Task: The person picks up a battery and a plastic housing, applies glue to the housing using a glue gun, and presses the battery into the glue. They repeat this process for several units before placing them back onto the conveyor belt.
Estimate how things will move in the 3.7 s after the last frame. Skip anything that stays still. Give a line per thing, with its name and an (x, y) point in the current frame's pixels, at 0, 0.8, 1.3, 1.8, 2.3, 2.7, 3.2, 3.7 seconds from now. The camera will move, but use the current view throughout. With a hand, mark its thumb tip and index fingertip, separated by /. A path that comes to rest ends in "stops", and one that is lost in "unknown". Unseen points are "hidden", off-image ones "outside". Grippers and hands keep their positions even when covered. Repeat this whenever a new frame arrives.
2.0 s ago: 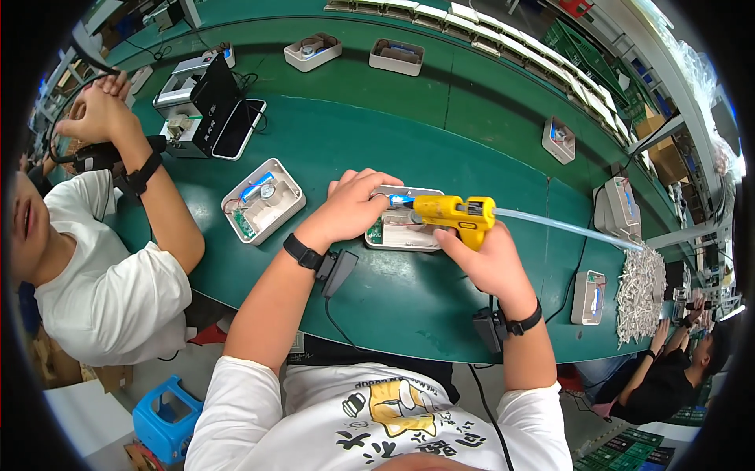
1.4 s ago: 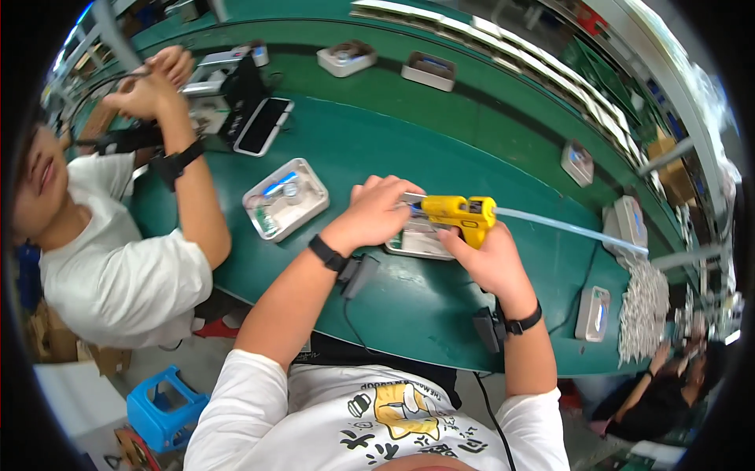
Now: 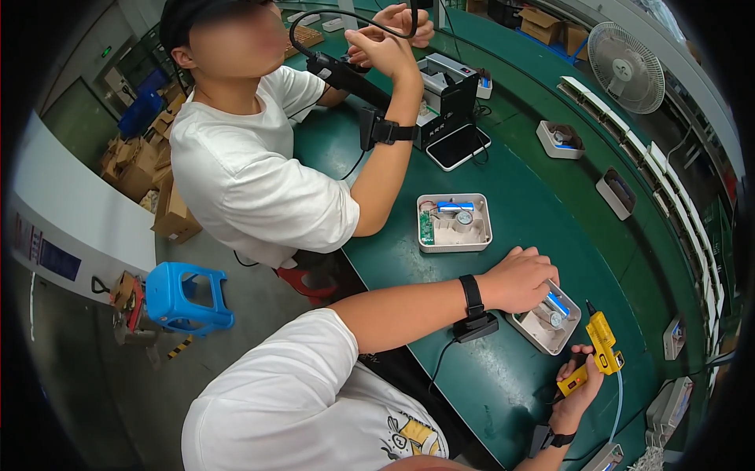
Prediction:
yellow hot glue gun: (599, 344) (598, 346) (601, 353) (598, 346) (585, 350) (605, 348) (610, 350) (611, 356)
left hand: (539, 285)/(547, 288) (536, 285)/(547, 286) (541, 287)/(555, 288) (539, 283)/(550, 285) (560, 292)/(561, 288) (559, 288)/(563, 284) (548, 238)/(549, 235) (512, 273)/(518, 266)
right hand: (594, 354)/(586, 348) (593, 354)/(586, 348) (593, 360)/(586, 353) (589, 356)/(582, 348) (573, 364)/(568, 351) (587, 356)/(583, 346) (601, 358)/(595, 348) (602, 362)/(597, 351)

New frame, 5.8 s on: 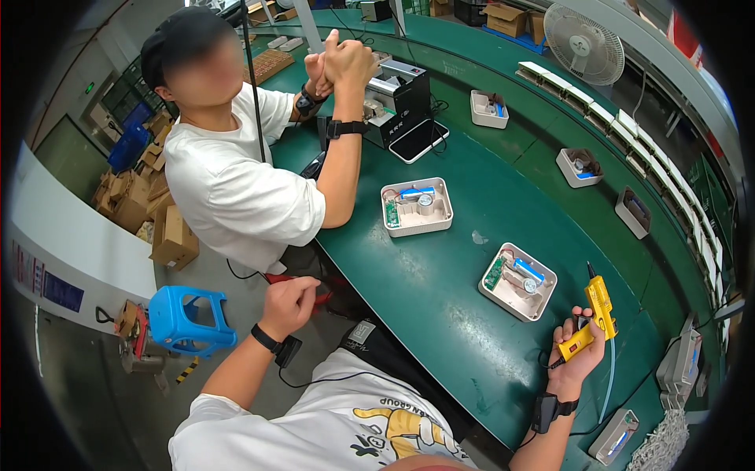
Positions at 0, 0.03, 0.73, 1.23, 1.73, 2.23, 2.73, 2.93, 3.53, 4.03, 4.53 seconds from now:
yellow hot glue gun: hidden hidden (601, 308) (620, 333) (624, 338) (631, 338) (627, 339) (629, 340) (626, 336) (623, 330) (621, 330)
white plastic housing with blue battery: (518, 283) (518, 283) (543, 288) (659, 283) (683, 298) stops
white plastic housing with blue battery: (634, 212) (634, 212) (634, 212) (634, 212) (632, 220) (614, 226) (613, 227) (608, 237) (486, 219) (488, 252) (500, 308)
white plastic housing with blue battery: (579, 167) (579, 167) (579, 167) (579, 167) (579, 167) (592, 184) (599, 190) (599, 190) (478, 170) stops
left hand: (311, 287)/(314, 284) (317, 287)/(320, 285) (500, 295)/(530, 230) (614, 276)/(625, 233) (621, 221)/(627, 208) (612, 210)/(608, 192) (605, 214)/(593, 177) (598, 213)/(587, 173) (473, 194)/(472, 157) (482, 278)/(502, 253) (503, 310)/(514, 285)

